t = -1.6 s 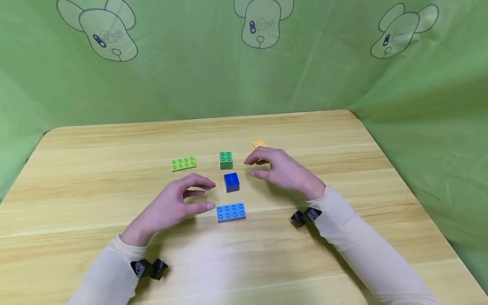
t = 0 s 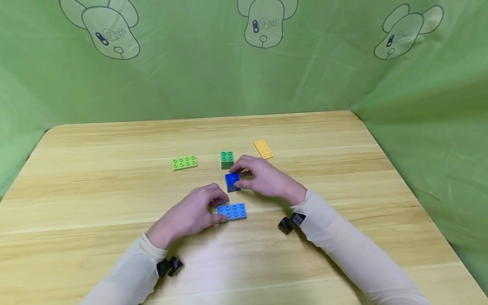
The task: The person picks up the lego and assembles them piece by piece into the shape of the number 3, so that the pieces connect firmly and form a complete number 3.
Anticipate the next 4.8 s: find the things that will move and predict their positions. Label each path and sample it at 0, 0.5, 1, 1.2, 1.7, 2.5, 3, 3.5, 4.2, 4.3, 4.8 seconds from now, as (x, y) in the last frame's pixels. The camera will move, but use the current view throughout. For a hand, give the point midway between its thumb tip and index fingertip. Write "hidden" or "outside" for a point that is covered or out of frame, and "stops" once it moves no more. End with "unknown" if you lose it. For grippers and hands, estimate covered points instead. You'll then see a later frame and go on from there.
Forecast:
dark blue square brick: (233, 181) (233, 181) (234, 181) (235, 180) (238, 182) (241, 192) (241, 200) (239, 204) stops
right hand: (244, 177) (244, 179) (244, 178) (245, 177) (248, 178) (251, 192) (251, 199) (249, 205) stops

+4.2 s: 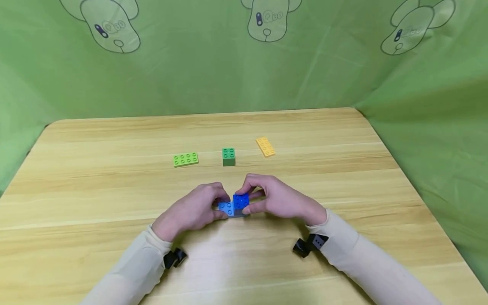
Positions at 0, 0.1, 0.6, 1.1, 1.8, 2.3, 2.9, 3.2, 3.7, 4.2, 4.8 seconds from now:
left hand: (241, 209) (241, 209) (241, 209) (241, 209) (224, 182) (200, 161) (194, 151) (195, 157) (194, 161) (192, 162) (191, 167)

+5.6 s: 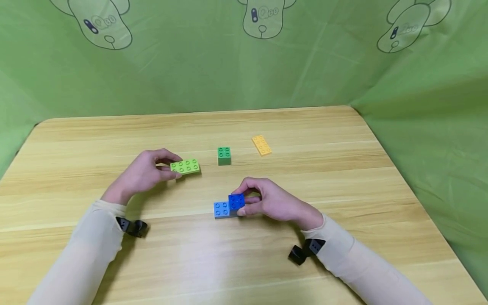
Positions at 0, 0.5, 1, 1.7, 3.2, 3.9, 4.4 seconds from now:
lime green flat plate: (185, 167) (192, 169) (197, 173) (209, 177) (227, 194) (230, 199) (229, 200)
left hand: (193, 169) (200, 171) (206, 175) (218, 178) (235, 195) (238, 201) (238, 202)

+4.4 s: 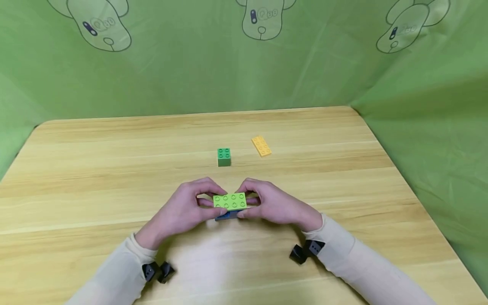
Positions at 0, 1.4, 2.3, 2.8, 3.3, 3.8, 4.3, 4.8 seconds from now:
left hand: (239, 204) (238, 204) (238, 201) (227, 166) (225, 148) (227, 148) (235, 150) (239, 153)

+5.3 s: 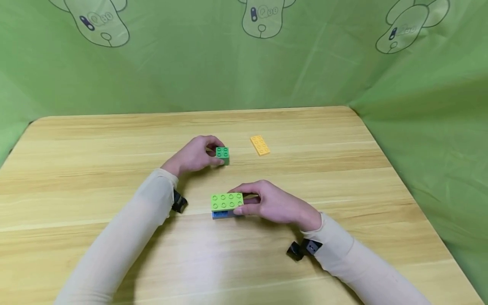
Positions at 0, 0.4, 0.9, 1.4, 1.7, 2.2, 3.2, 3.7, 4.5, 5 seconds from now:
green square brick: (222, 156) (220, 154) (212, 153) (216, 158) (216, 159) (220, 160) (224, 160) (231, 170) (234, 180) (235, 186)
left hand: (237, 155) (234, 154) (227, 151) (229, 156) (230, 157) (234, 159) (240, 162) (246, 172) (248, 182) (249, 191)

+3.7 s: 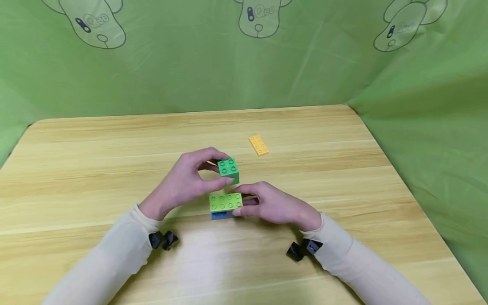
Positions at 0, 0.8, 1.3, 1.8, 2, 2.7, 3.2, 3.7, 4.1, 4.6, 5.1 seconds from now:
green square brick: (229, 171) (232, 181) (232, 187) (233, 190) (233, 193) stops
left hand: (244, 173) (246, 183) (247, 191) (248, 194) (248, 195) stops

